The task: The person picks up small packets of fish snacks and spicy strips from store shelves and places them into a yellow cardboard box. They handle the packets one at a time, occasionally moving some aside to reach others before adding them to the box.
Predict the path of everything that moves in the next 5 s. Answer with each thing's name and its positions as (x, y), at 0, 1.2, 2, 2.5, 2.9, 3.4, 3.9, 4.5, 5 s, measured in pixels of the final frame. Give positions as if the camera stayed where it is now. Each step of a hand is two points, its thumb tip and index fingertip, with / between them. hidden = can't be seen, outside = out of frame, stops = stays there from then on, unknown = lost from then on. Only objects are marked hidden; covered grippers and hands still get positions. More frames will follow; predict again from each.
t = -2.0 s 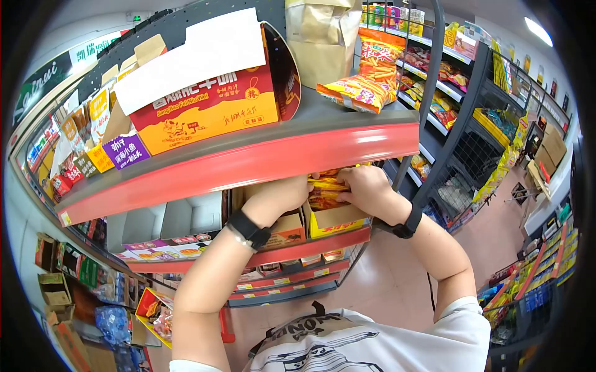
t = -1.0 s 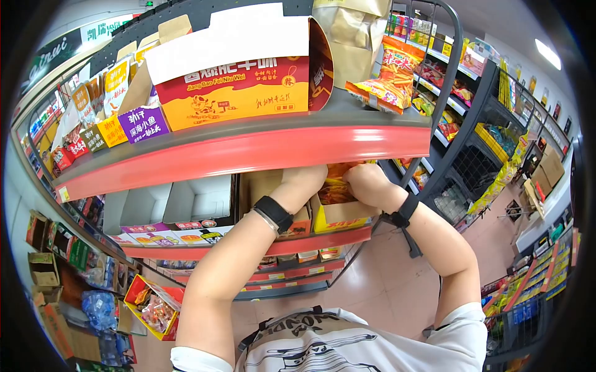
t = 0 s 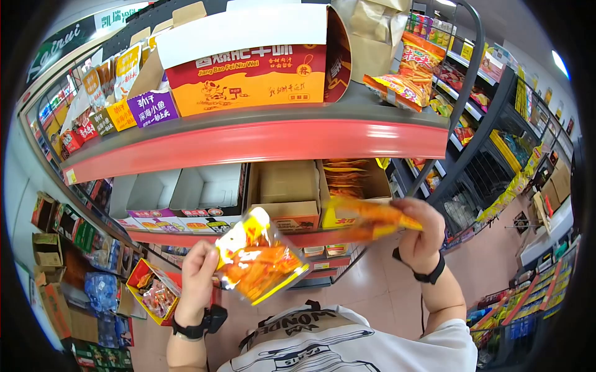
yellow-edged spicy strip packets: (261, 259) (157, 348) (152, 329) (153, 297) (158, 294) (156, 288) (156, 288) hidden hidden
yellow-edged spicy strip packets: (372, 219) (154, 299) (146, 285) (146, 282) (148, 284) (146, 282) (152, 286) (152, 286) hidden
left hand: (212, 250)/(214, 259) (131, 349)/(136, 357) (127, 328)/(132, 329) (130, 294)/(135, 298) (139, 294)/(143, 295) (137, 306)/(141, 306) (142, 335)/(146, 335) (147, 299)/(150, 297) (179, 287)/(184, 285)
right hand: (410, 218)/(405, 210) (160, 289)/(166, 289) (150, 278)/(152, 279) (151, 278)/(152, 280) (152, 280)/(154, 282) (149, 281)/(150, 281) (150, 291)/(155, 293) (172, 276)/(177, 270) (232, 292)/(235, 274)

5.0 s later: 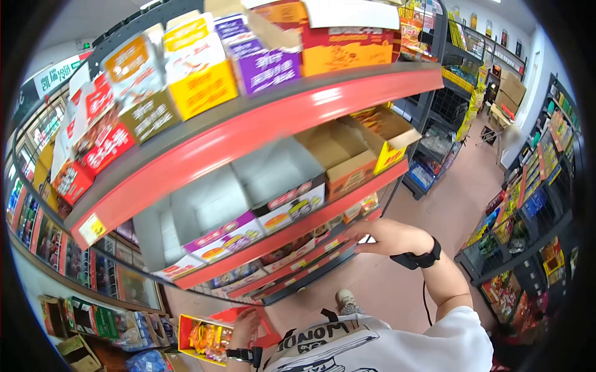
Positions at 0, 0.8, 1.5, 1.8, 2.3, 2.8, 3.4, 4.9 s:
yellow-edged spicy strip packets: hidden hidden hidden hidden (390, 113) (387, 164) (316, 265) outside
left hand: (254, 313)/(256, 309) (392, 159)/(388, 150) (384, 153)/(383, 134) (384, 153)/(380, 133) (395, 119)/(383, 105) (376, 170)/(372, 166) (310, 273)/(306, 276) outside
right hand: (358, 250)/(349, 235) (390, 132)/(382, 121) (379, 126)/(377, 125) (377, 110)/(372, 107) (414, 116)/(411, 110) (391, 116)/(382, 109) (368, 115)/(365, 115) (234, 318)/(235, 317)

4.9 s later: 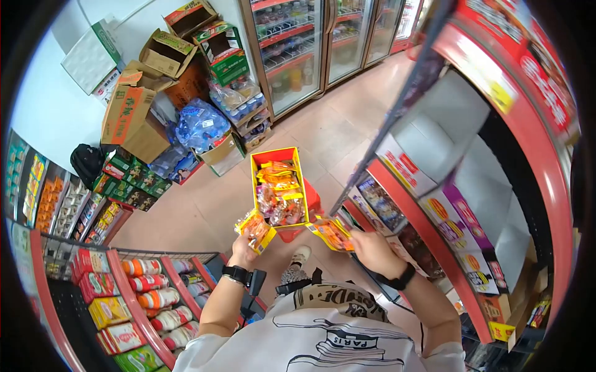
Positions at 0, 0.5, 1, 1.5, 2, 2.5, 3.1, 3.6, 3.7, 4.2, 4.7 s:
yellow-edged spicy strip packets: (256, 231) (244, 211) (237, 209) (279, 175) (286, 175) hidden hidden hidden hidden hidden hidden
yellow-edged spicy strip packets: (332, 232) (284, 180) (287, 180) (287, 180) hidden hidden hidden hidden hidden hidden hidden
left hand: (246, 229)/(254, 225) (234, 209)/(244, 207) (224, 210)/(235, 208) (264, 171)/(273, 170) (284, 170)/(285, 176) (376, 247)/(378, 245) (507, 349)/(515, 342) (508, 339)/(510, 336) (507, 339)/(510, 336) (507, 338)/(511, 336) (511, 333)/(520, 327)
right hand: (355, 240)/(355, 240) (293, 181)/(291, 183) (284, 191)/(285, 194) (347, 246)/(346, 246) (377, 298)/(380, 294) (498, 356)/(508, 353) (508, 344)/(514, 340) (516, 345)/(520, 341) (518, 336)/(525, 328) (509, 312)/(511, 309) (534, 321)/(542, 311)

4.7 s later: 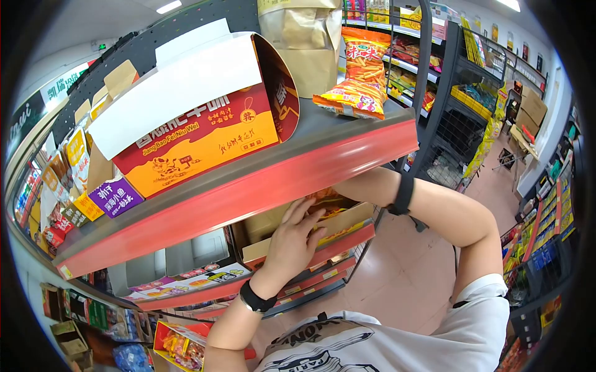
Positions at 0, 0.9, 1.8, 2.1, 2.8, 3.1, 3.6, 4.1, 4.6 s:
yellow-edged spicy strip packets: hidden (274, 241) (244, 306) (241, 309) (238, 309) (225, 318) (183, 363) (168, 370) (167, 346)
yellow-edged spicy strip packets: hidden hidden hidden hidden (332, 201) (305, 283) (204, 341) (173, 344) (172, 342)
left hand: (322, 230)/(319, 213) (260, 258)/(241, 247) (235, 319)/(219, 319) (234, 321)/(218, 320) (229, 323)/(215, 320) (222, 330)/(208, 328) (185, 369)/(182, 369) outside (171, 352)/(175, 350)
right hand: (327, 177)/(315, 163) (328, 208)/(324, 195) (322, 204)/(314, 195) (312, 198)/(306, 190) (361, 210)/(351, 197) (333, 290)/(321, 277) (220, 336)/(208, 335) (175, 342)/(178, 340) (173, 342)/(176, 341)

